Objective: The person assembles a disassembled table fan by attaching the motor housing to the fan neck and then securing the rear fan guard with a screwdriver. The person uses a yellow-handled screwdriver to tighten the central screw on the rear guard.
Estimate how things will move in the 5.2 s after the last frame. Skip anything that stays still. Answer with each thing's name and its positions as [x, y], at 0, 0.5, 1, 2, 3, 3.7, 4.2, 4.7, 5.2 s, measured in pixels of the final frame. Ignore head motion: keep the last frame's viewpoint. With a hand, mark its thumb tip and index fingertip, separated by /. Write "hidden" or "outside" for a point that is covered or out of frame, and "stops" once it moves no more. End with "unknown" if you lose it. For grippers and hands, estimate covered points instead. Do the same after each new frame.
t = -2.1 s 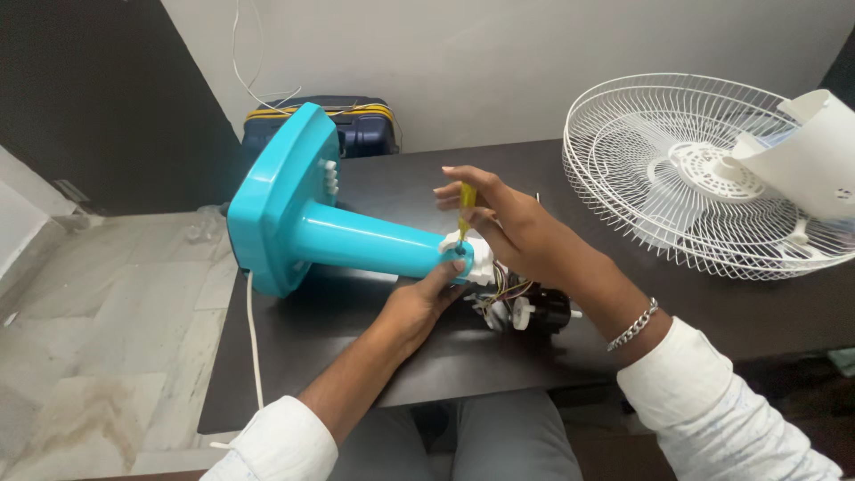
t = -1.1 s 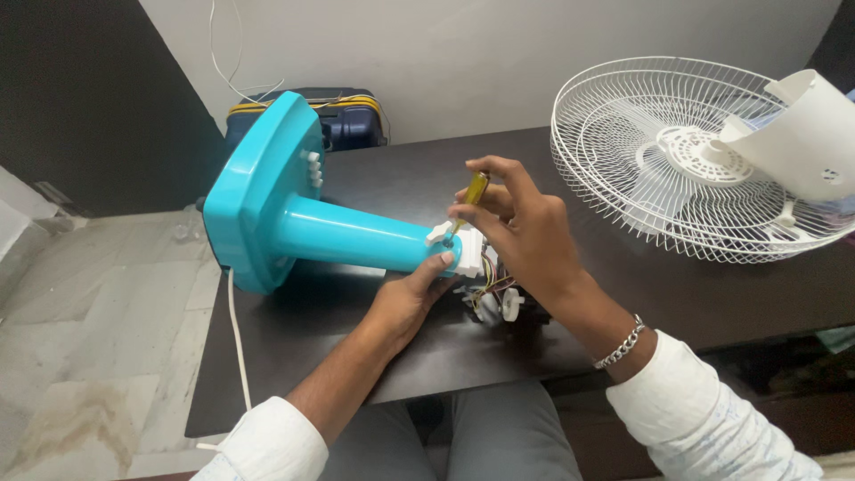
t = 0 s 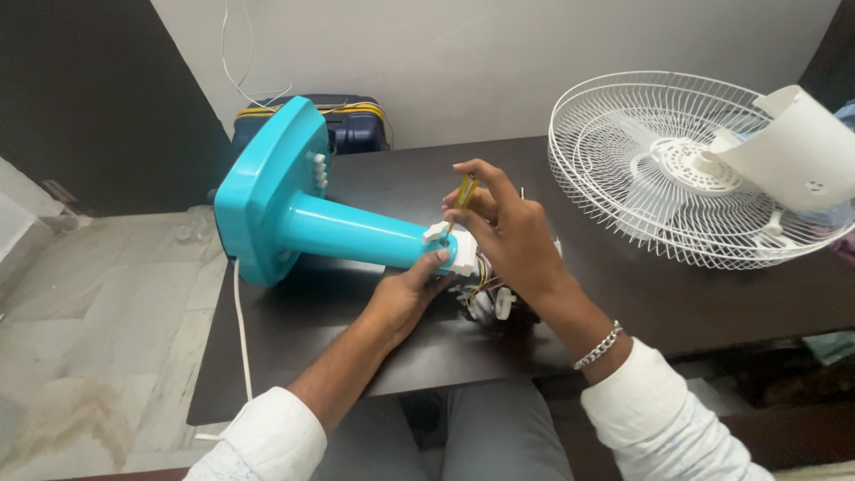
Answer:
turquoise fan stand with motor: [339, 231] [335, 235] [336, 234] [339, 234] [333, 241] [320, 242] [310, 235] [302, 215] [296, 158]
yellow-handled screwdriver: [462, 202] [465, 207] [460, 206] [510, 180] hidden [585, 238] [586, 270] [586, 273] [556, 256]
left hand: [443, 250]/[444, 240] [438, 255]/[441, 238] [439, 254]/[439, 239] [440, 254]/[440, 235] [386, 277]/[391, 235] [390, 278]/[392, 227] [398, 259]/[386, 195] [387, 232]/[373, 184] [352, 144]/[322, 112]
right hand: [452, 213]/[460, 166] [461, 212]/[471, 163] [450, 217]/[457, 176] [496, 191]/[520, 138] [571, 245]/[575, 263] [571, 250]/[559, 230] [661, 209]/[572, 209] [567, 230]/[555, 216] [528, 266]/[527, 249]

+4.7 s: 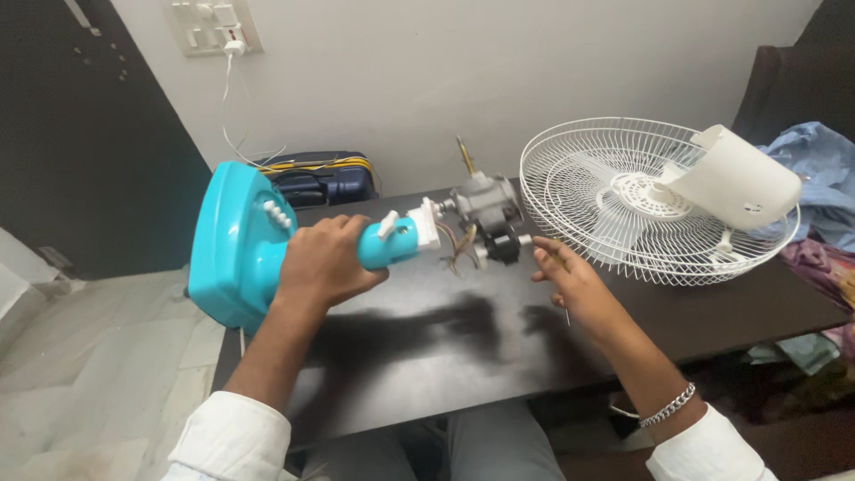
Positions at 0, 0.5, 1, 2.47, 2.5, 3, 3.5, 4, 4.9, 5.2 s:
turquoise fan stand with motor: [307, 257] [302, 208] [271, 226] [262, 209] [262, 209] [271, 224] [298, 246] [315, 275] [345, 276] [344, 278]
yellow-handled screwdriver: [562, 294] [535, 281] [526, 282] [527, 279] [529, 278] [552, 236] [543, 246] [530, 265] [518, 273] [517, 278]
white bundled power cord: [289, 465] [289, 465] [289, 465] [289, 465] [289, 465] [289, 465] [289, 465] [289, 465] [289, 465] [201, 451]
left hand: [383, 267]/[369, 227] [350, 194]/[323, 169] [277, 197]/[269, 185] [325, 223]/[306, 173] [326, 223]/[307, 170] [351, 228]/[344, 199] [363, 246]/[371, 227] [366, 294]/[386, 253] [266, 459]/[198, 409] [234, 465]/[228, 452]
right hand: [540, 256]/[531, 246] [511, 291]/[510, 277] [505, 299]/[503, 290] [522, 289]/[518, 260] [523, 286]/[520, 258] [522, 260]/[540, 216] [492, 292]/[530, 239] [498, 299]/[517, 250] [504, 272]/[511, 252] [502, 271]/[514, 252]

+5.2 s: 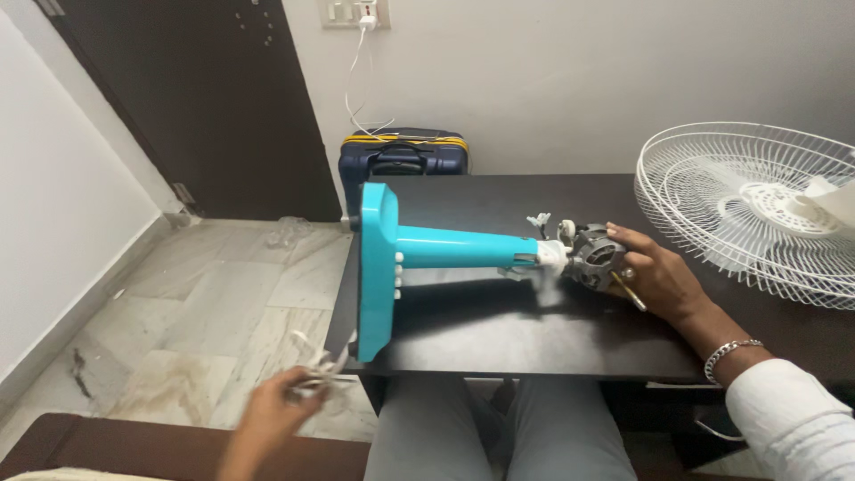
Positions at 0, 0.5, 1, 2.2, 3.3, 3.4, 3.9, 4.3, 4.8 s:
turquoise fan stand with motor: [444, 247] [433, 249] [417, 253] [435, 218] [424, 219] [419, 224] [408, 234] stops
white bundled power cord: [321, 367] [298, 248] hidden hidden hidden hidden hidden hidden hidden
left hand: [327, 392]/[322, 380] [283, 263]/[274, 251] [523, 317]/[520, 273] [474, 251]/[499, 214] [536, 243]/[540, 242] [540, 244]/[539, 242] [548, 250]/[535, 241] [555, 258]/[536, 239] [562, 263]/[539, 239]
right hand: [606, 269]/[627, 250] [597, 285]/[619, 266] [591, 285]/[615, 265] [588, 297]/[617, 267] [578, 297]/[621, 259] stops

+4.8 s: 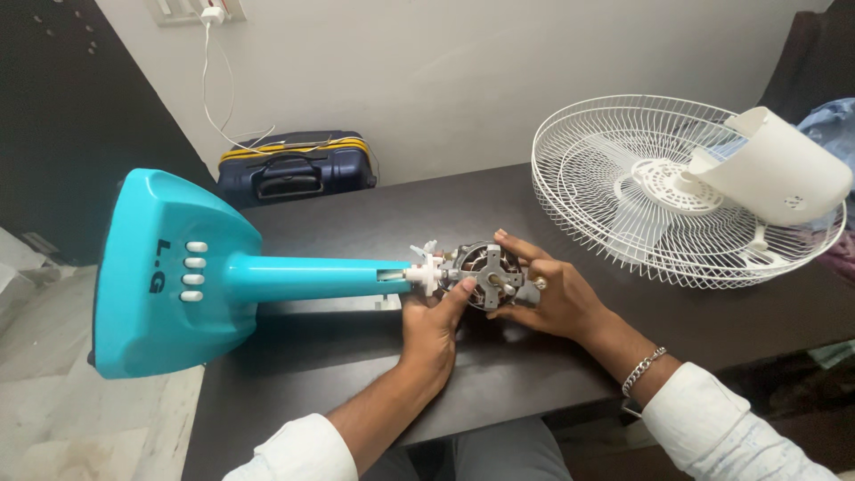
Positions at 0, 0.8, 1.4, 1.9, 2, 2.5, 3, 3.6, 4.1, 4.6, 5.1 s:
yellow-handled screwdriver: [537, 285] [538, 290] [578, 274] [722, 180] [720, 184] [694, 170] [691, 158] [612, 265] [587, 299] [535, 320] [534, 300]
white perforated round cover plate: [676, 186] [676, 186] [676, 186] [676, 186] [676, 186] [670, 180] [666, 164] [560, 250] [534, 271] [502, 286] [495, 274]
white plastic motor housing: [778, 167] [778, 167] [778, 167] [778, 167] [778, 167] [787, 151] [786, 156] [768, 160] stops
left hand: [469, 283]/[443, 255] [472, 282]/[440, 254] [468, 279]/[440, 254] [469, 279]/[439, 255] [470, 279]/[441, 253] [472, 277]/[443, 253] [469, 278]/[442, 255] [469, 276]/[445, 255] [472, 277]/[457, 261] stops
right hand: [494, 313]/[528, 265] [495, 313]/[521, 268] [543, 260]/[569, 273] [686, 190]/[712, 175] [684, 204]/[712, 176] [687, 177]/[690, 167] [666, 170]/[678, 151] [571, 277]/[564, 227] [576, 304]/[548, 253] [531, 317]/[505, 273] [523, 295]/[505, 258]

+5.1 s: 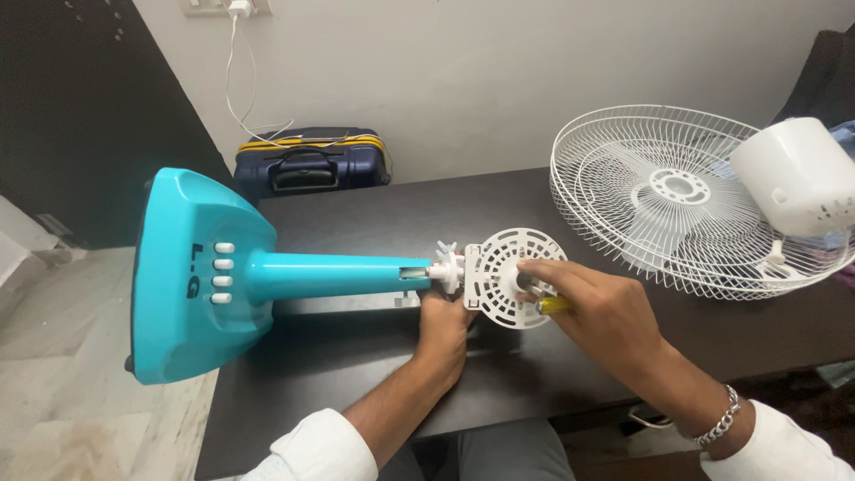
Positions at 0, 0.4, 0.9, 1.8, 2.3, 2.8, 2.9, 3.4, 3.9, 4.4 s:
yellow-handled screwdriver: [552, 305] [551, 304] [550, 303] [550, 296] [547, 293] [551, 289] [552, 289] [554, 283] [552, 289] [545, 287]
left hand: [483, 282]/[476, 262] [467, 276]/[473, 268] [465, 275]/[473, 266] [464, 272]/[473, 261] [472, 273]/[476, 263] [476, 273]/[477, 260] [476, 271]/[477, 261] [486, 278]/[478, 256] [468, 265]/[459, 254] [468, 267]/[470, 258]
right hand: [541, 299]/[525, 262] [539, 298]/[526, 264] [537, 299]/[522, 267] [527, 293]/[520, 265] [517, 297]/[515, 267] [518, 299]/[522, 263] [521, 301]/[524, 259] [529, 292]/[524, 253] [518, 299]/[524, 260] [515, 289]/[519, 260]

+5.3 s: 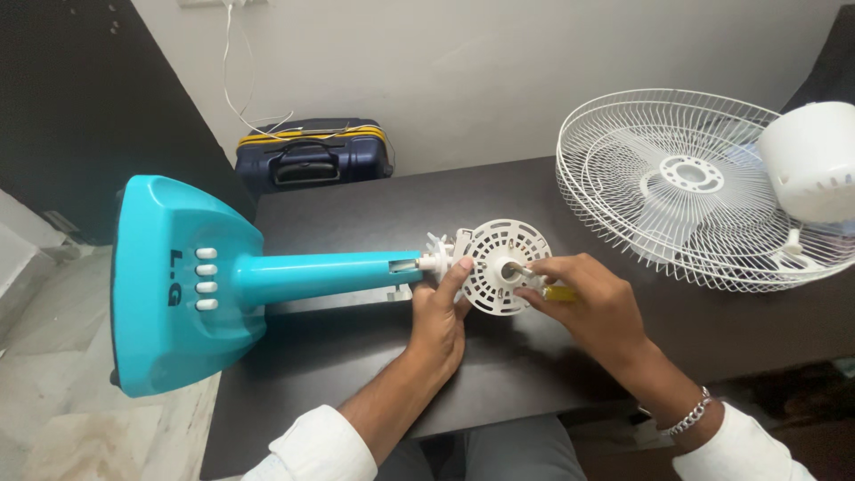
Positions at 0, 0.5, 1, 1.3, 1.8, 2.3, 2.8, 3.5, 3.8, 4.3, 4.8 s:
left hand: [464, 264]/[468, 254] [480, 272]/[475, 251] [482, 270]/[465, 240] [477, 267]/[465, 240] [469, 265]/[470, 246] [469, 264]/[473, 251] [468, 265]/[470, 250] [463, 262]/[467, 247] stops

